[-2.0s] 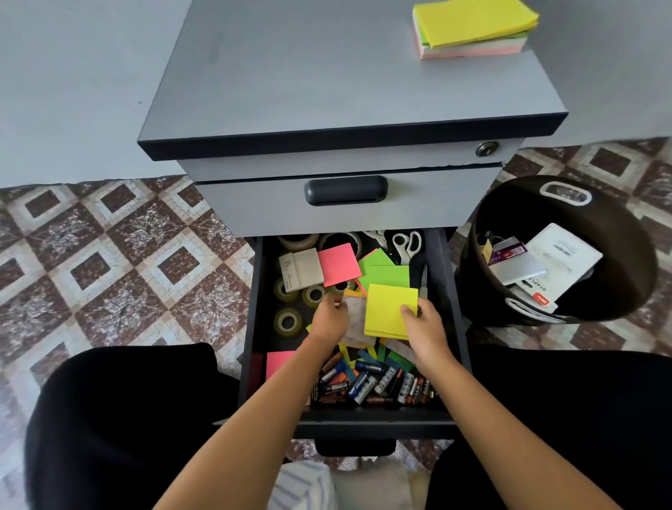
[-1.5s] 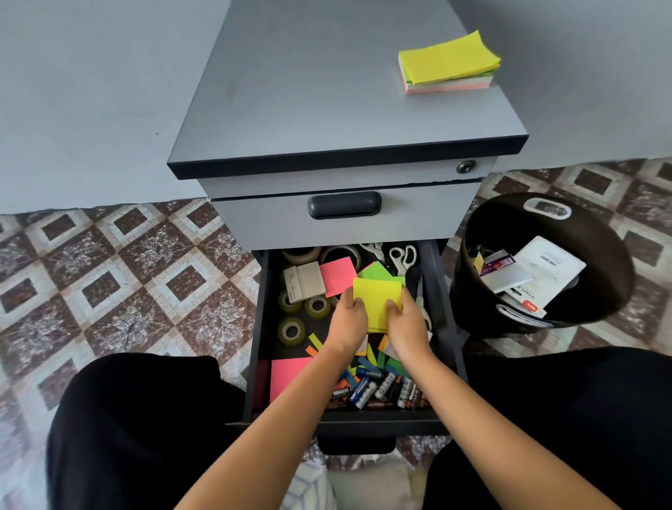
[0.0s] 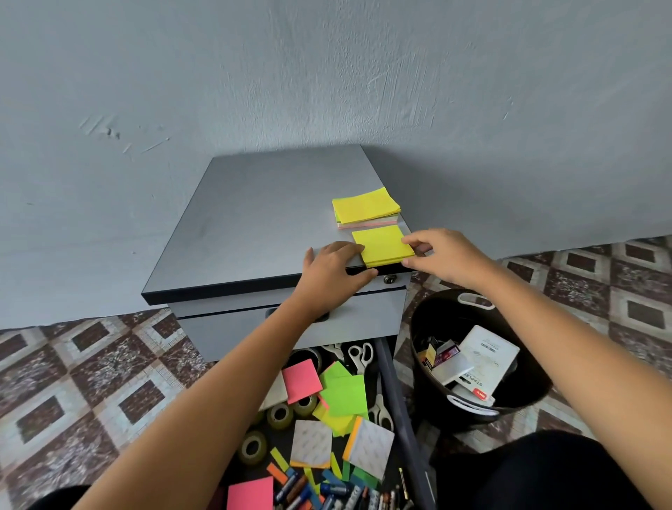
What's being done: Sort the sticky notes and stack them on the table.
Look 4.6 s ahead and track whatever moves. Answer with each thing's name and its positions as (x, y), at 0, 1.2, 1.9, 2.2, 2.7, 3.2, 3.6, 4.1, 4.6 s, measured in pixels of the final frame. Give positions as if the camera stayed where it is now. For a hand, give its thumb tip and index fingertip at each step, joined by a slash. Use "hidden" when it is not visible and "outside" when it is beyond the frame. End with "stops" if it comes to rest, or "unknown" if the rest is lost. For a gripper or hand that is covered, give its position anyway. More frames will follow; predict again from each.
orange sticky note pad with white backing: (311, 444) (311, 444) (311, 444) (311, 444) (311, 444) (311, 444) (305, 438) (286, 419) hidden
white-backed sticky note pad with orange strip: (369, 447) (369, 447) (369, 447) (369, 447) (369, 447) (369, 447) (362, 449) (326, 407) (277, 429)
left hand: (373, 263)/(362, 245) (347, 222)/(338, 215) (337, 218)/(336, 213) (336, 236)/(333, 222) (301, 416)/(307, 411) (310, 445)/(309, 418) (306, 444)/(302, 423) (285, 421)/(290, 407) (264, 416)/(270, 413)
right hand: (402, 261)/(401, 240) (393, 211)/(396, 202) (392, 207)/(393, 206) (388, 227)/(387, 222) (345, 414)/(343, 411) (355, 428)/(351, 409) (373, 429)/(369, 409) (340, 386)/(338, 387) (311, 410)/(312, 404)

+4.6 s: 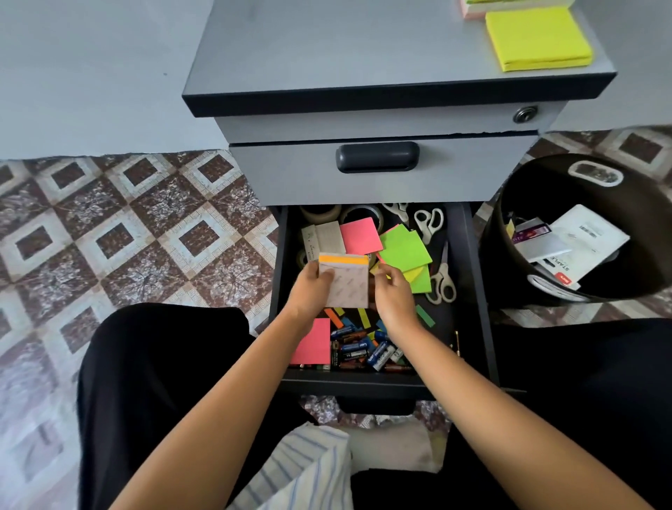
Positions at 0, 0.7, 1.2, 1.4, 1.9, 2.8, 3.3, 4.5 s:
white-backed sticky note pad with orange strip: (343, 281) (302, 268) (326, 275) (328, 278) hidden hidden hidden hidden
pink sticky note pad: (312, 343) (317, 335) (370, 265) (358, 273) (387, 252) (549, 27) (553, 24) (545, 28)
left hand: (327, 267)/(333, 265) (288, 260)/(292, 256) (314, 267)/(323, 263) (329, 261)/(341, 260) (356, 254)/(373, 243) (505, 29)/(492, 22) (545, 49)/(508, 32) (372, 269)/(369, 265)
right hand: (377, 268)/(376, 263) (335, 324)/(331, 314) (393, 278)/(388, 266) (383, 278)/(380, 263) (417, 252)/(405, 230) (593, 28)/(577, 35) (571, 59)/(576, 26) (402, 267)/(406, 255)

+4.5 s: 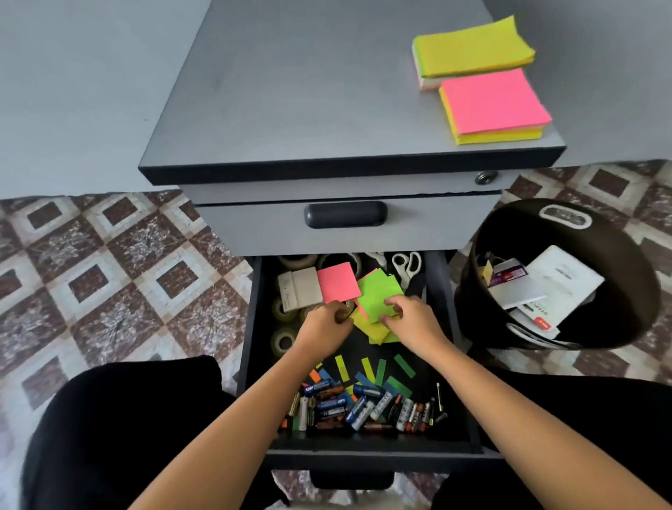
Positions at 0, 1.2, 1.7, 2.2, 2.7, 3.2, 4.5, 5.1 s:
green sticky note pad: (381, 298) (400, 313) (341, 327) (326, 333) (334, 338) hidden hidden hidden
green sticky note pad: (371, 282) (373, 301) (340, 353) (326, 359) hidden hidden hidden hidden
pink sticky note pad: hidden (377, 278) (378, 291) (380, 292) (369, 331) (343, 344) (337, 327) hidden
yellow sticky note pad: (373, 327) (373, 327) (373, 327) (373, 327) (373, 327) (374, 314) (370, 337) (438, 256)
left hand: (349, 320)/(346, 314) (363, 308)/(371, 299) (325, 326)/(325, 321) (309, 332)/(308, 327) (324, 339)/(328, 320) (326, 339)/(323, 323) (346, 335)/(351, 320) (403, 253)/(419, 246)
right hand: (379, 316)/(384, 302) (405, 308)/(412, 300) (380, 294)/(387, 287) (394, 291)/(404, 278) (387, 319)/(383, 316) (378, 323)/(385, 309) (391, 325)/(390, 312) (471, 249)/(483, 216)

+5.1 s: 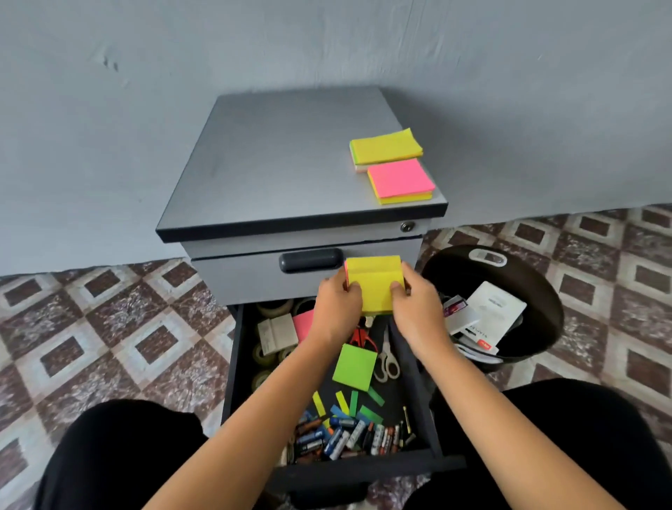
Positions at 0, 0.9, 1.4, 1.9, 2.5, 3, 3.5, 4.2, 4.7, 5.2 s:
yellow sticky note pad: (375, 283) (400, 181) stops
green sticky note pad: (355, 367) (355, 367) (355, 367) (355, 367) (355, 367) (349, 366) (349, 370) (337, 337) (328, 345) (356, 355)
white sticky note pad: (277, 333) (277, 333) (277, 333) (277, 333) (277, 333) (277, 333) (278, 331) (290, 331) (305, 333) (335, 356)
left hand: (351, 284)/(363, 279) (383, 176)/(372, 183) (387, 202)/(378, 186) (383, 195)/(381, 188) (343, 282)/(343, 271) (298, 353)/(302, 352) (268, 343)/(262, 333) (285, 333)/(281, 332) (308, 338)/(325, 335) (314, 329)/(292, 329)
right hand: (397, 277)/(405, 255) (417, 176)/(413, 178) (420, 199)/(417, 179) (420, 190)/(423, 171) (400, 282)/(399, 270) (348, 360)/(353, 345) (355, 363)/(359, 342) (344, 327)/(345, 330) (333, 330)/(339, 326) (362, 345)/(363, 345)

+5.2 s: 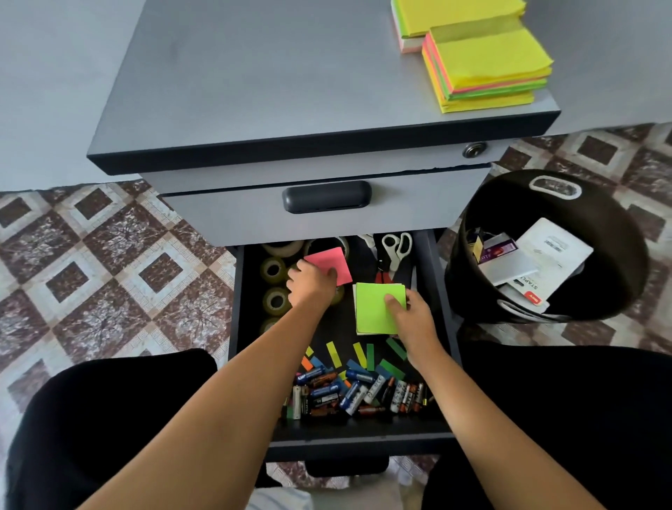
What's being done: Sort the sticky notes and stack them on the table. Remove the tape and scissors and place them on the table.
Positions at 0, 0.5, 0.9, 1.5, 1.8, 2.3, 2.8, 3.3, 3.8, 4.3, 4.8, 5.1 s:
green sticky note pad: (380, 308) (378, 309) (379, 299) (401, 281) (485, 139) (483, 30) (483, 43) (488, 40) stops
pink sticky note pad: (330, 266) (331, 270) (336, 295) hidden hidden hidden hidden hidden hidden hidden hidden hidden
wide cream masking tape roll: (282, 247) (282, 247) (282, 247) (282, 247) (282, 247) (282, 247) (282, 247) (282, 247) (282, 247) (282, 247) (285, 248) (295, 257)
large yellowish clear tape roll: (327, 248) (327, 248) (327, 248) (327, 248) (327, 248) (327, 248) (327, 248) (327, 248) (327, 248) (327, 248) (328, 258) (339, 283)
left hand: (329, 271)/(304, 268) (312, 282)/(310, 279) (323, 293)/(315, 272) (370, 266)/(384, 267) (456, 111)/(464, 129) (446, 19)/(437, 53) (471, 42)/(436, 47) (470, 73)/(455, 41) (375, 235)/(374, 210) (306, 309)/(300, 292) (297, 274)/(283, 239) (305, 285)/(298, 263)
right hand: (387, 295)/(387, 293) (385, 294)/(384, 293) (389, 283)/(389, 279) (423, 267)/(433, 236) (525, 117)/(532, 55) (516, 6)/(517, 11) (540, 44)/(538, 34) (537, 52)/(544, 32) (451, 228)/(450, 213) (347, 304)/(349, 291) (333, 286)/(336, 265) (342, 305)/(349, 295)

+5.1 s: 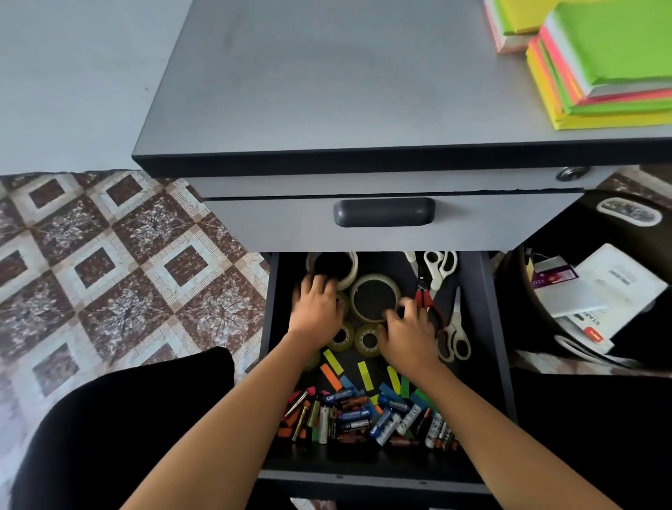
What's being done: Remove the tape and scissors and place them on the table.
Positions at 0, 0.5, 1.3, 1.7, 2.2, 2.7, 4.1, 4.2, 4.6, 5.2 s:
wide cream masking tape roll: (332, 267) (342, 282) (355, 306) (342, 308) outside (256, 12) (245, 18) stops
large yellowish clear tape roll: (375, 298) (381, 313) (414, 328) (465, 300) outside outside outside outside stops
left hand: (340, 297)/(333, 273) (355, 303)/(328, 259) (375, 329)/(334, 263) (376, 356)/(310, 209) (303, 4)/outside (294, 25)/outside (229, 22)/outside (230, 22)/outside (227, 29)/outside (337, 331)/(335, 303)
right hand: (379, 323)/(385, 312) (361, 332)/(385, 283) (388, 341)/(420, 286) (424, 324)/(459, 217) (351, 26)/outside outside outside outside (308, 15)/outside (379, 337)/(375, 322)

